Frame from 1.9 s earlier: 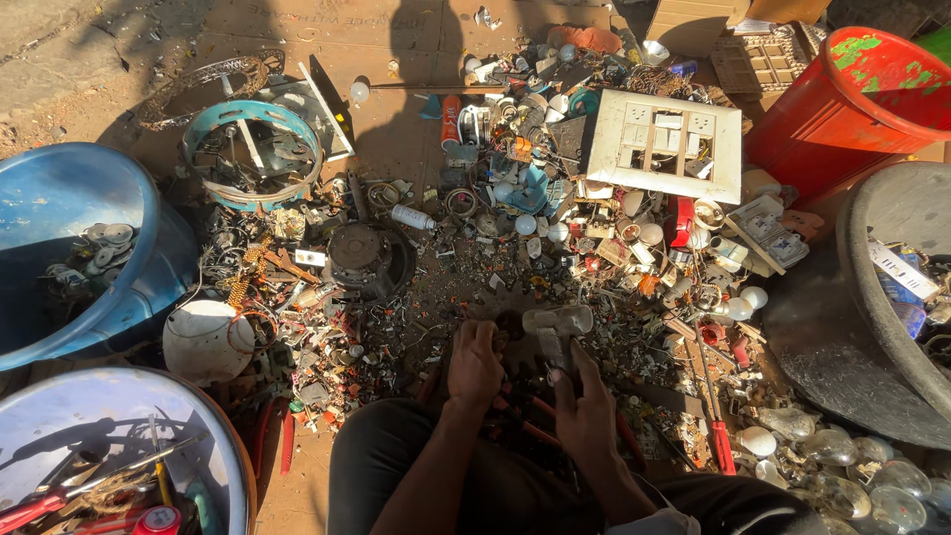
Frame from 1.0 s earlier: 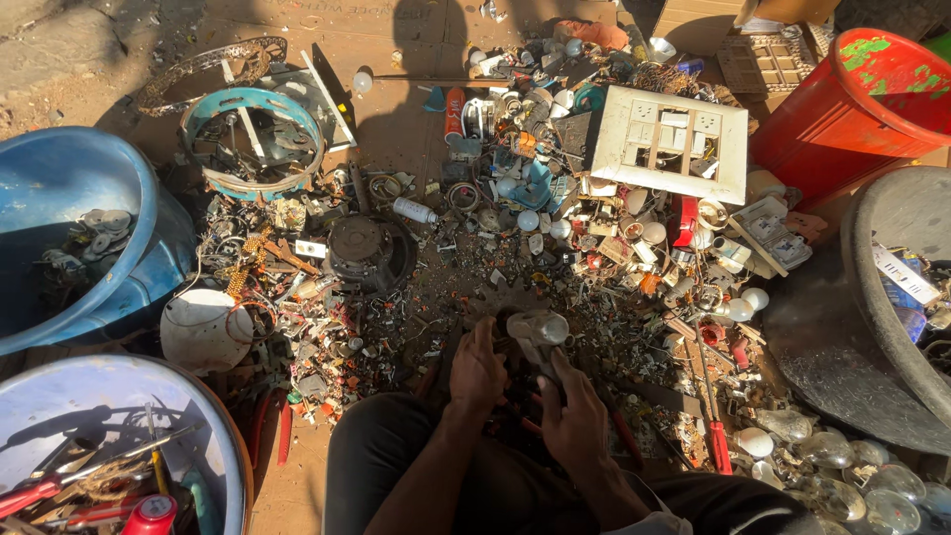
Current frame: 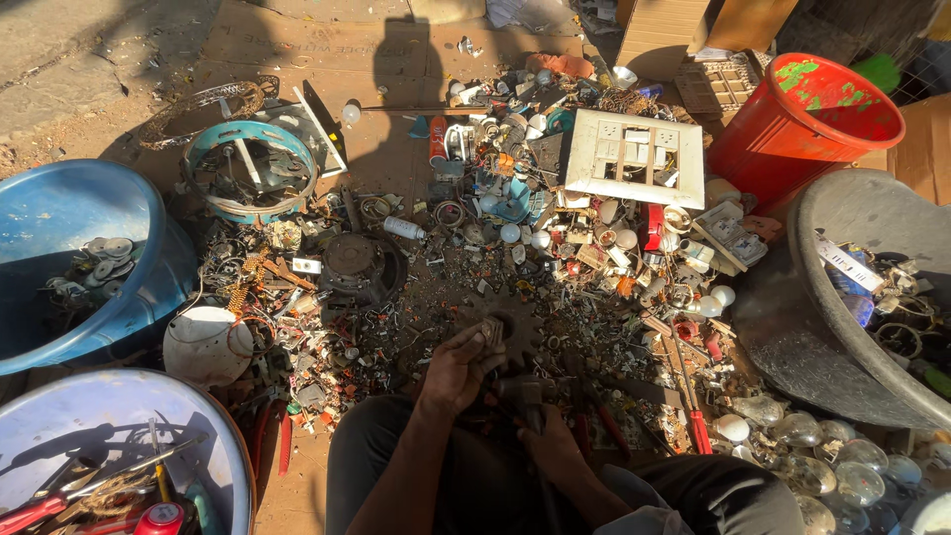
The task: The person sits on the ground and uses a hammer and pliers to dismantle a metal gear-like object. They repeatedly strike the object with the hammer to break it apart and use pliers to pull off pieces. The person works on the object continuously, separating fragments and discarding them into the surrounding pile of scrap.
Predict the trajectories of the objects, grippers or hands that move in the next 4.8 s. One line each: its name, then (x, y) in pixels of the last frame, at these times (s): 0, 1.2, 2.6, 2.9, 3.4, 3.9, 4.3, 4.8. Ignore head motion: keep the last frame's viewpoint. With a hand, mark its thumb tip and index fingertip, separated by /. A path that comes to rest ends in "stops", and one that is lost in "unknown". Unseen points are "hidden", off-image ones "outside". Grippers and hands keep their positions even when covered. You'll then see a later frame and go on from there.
short sledge hammer: (530, 413) (549, 504) (529, 421) (530, 419) (546, 416) (556, 421) (625, 420) (591, 426)
small cylindrical metal part: (489, 333) (516, 451) (478, 338) (490, 344) (479, 344) (457, 336) stops
left hand: (473, 338)/(484, 325) (519, 438)/(536, 442) (480, 331)/(484, 323) (507, 358)/(495, 329) (496, 363)/(475, 328) (468, 343)/(446, 337) (440, 350)/(433, 350) (427, 331)/(420, 332)
right hand: (522, 428)/(545, 410) (528, 476)/(523, 439) (513, 425)/(518, 432) (519, 435)/(521, 441) (534, 425)/(536, 439) (547, 421)/(543, 434) (613, 435)/(612, 436) (582, 434)/(577, 440)

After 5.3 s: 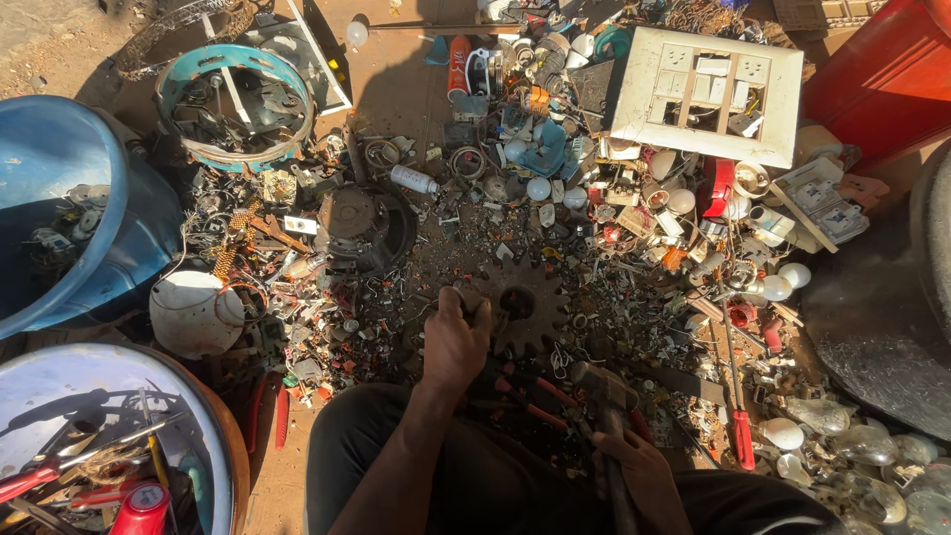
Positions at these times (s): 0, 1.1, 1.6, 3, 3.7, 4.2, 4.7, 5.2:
short sledge hammer: (611, 421) (601, 425) (599, 423) (596, 391) (575, 385) stops
thin metal punch: (435, 305) (435, 301) (435, 300) (445, 285) (484, 299) (493, 310) (477, 302) (482, 305)
left hand: (486, 306)/(467, 308) (487, 308)/(470, 309) (490, 307)/(471, 308) (468, 288)/(471, 288) (507, 310)/(496, 315) (513, 314)/(503, 321) (501, 306)/(494, 315) (505, 309)/(494, 314)
right hand: (603, 430)/(594, 440) (595, 438)/(592, 443) (592, 436)/(586, 448) (584, 422)/(593, 402) (570, 423)/(577, 397) stops

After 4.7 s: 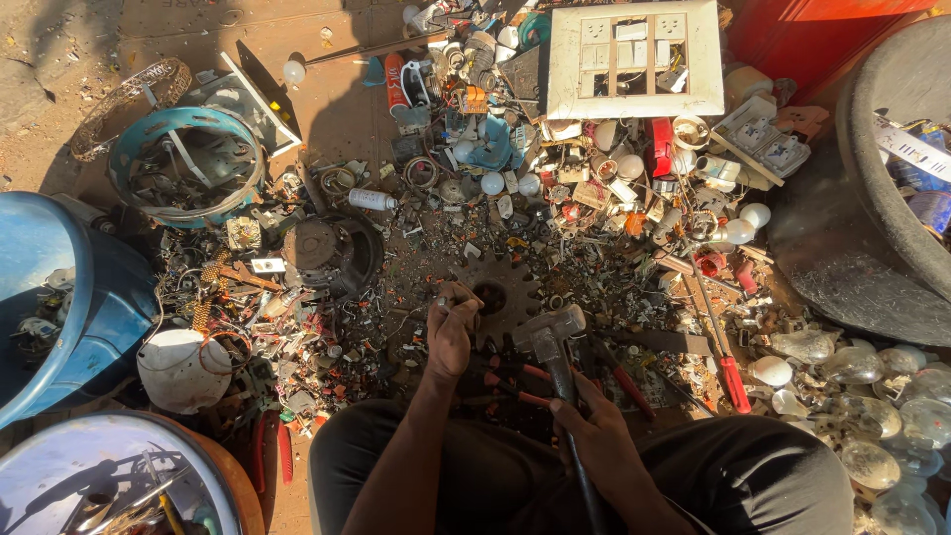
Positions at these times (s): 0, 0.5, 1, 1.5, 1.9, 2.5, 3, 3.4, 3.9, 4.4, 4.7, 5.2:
short sledge hammer: (557, 364) (556, 361) (529, 320) (552, 324) (667, 346) (611, 318) (510, 318) (509, 321) (550, 314) (558, 351) (546, 358) (541, 359)
thin metal punch: (444, 303) (450, 304) (479, 308) (486, 312) (486, 312) (488, 311) (478, 314) (465, 310) (456, 293) (453, 296) (455, 297) (468, 291)
left hand: (468, 302)/(464, 312) (473, 304)/(464, 311) (490, 301)/(485, 303) (501, 298)/(484, 315) (499, 295)/(483, 317) (497, 296)/(485, 316) (484, 305)/(477, 312) (480, 303)/(480, 318) (466, 289)/(456, 304) (463, 299)/(456, 312) (463, 301)/(457, 312) (477, 301)/(469, 299)
right hand: (552, 398)/(559, 367) (550, 399)/(561, 369) (535, 378)/(543, 345) (543, 369)/(548, 339) (567, 367)/(588, 318) (579, 373)/(589, 315) (527, 367)/(538, 339) (525, 379)/(534, 343) (555, 364)/(549, 355) (560, 380)/(565, 378) (546, 388)/(548, 380) (539, 387)/(539, 388)

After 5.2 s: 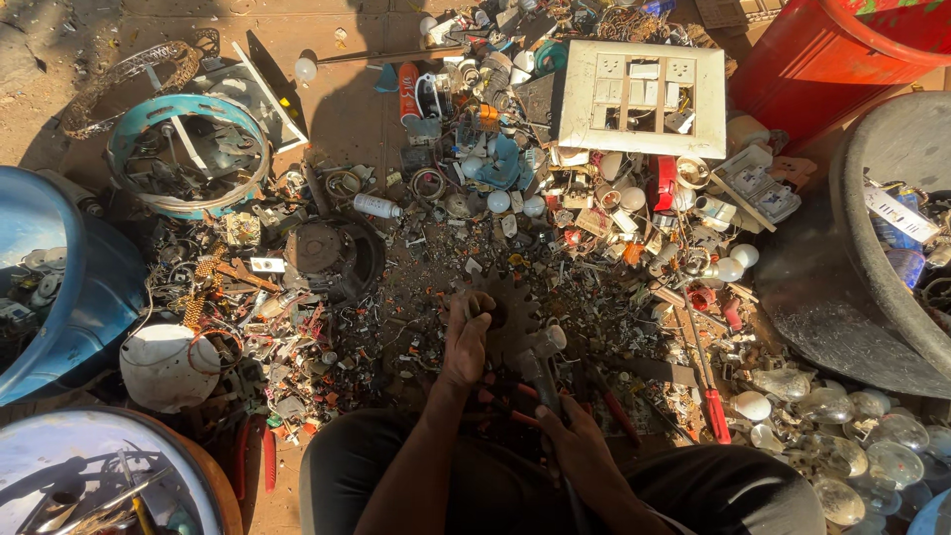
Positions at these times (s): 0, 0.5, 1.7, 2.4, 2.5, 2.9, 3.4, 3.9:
small cylindrical metal part: (478, 315) (476, 336) (480, 328) (441, 335) (442, 336) (439, 339) (460, 322) (464, 325)
thin metal punch: (473, 306) (391, 309) hidden (425, 323) (426, 324) (406, 313) (431, 315) (444, 318)
left hand: (481, 317)/(474, 314) (420, 303)/(425, 305) (487, 337)/(467, 327) (445, 341)/(447, 335) (446, 340)/(447, 334) (431, 318)/(439, 318) (461, 292)/(452, 329) (475, 297)/(465, 329)

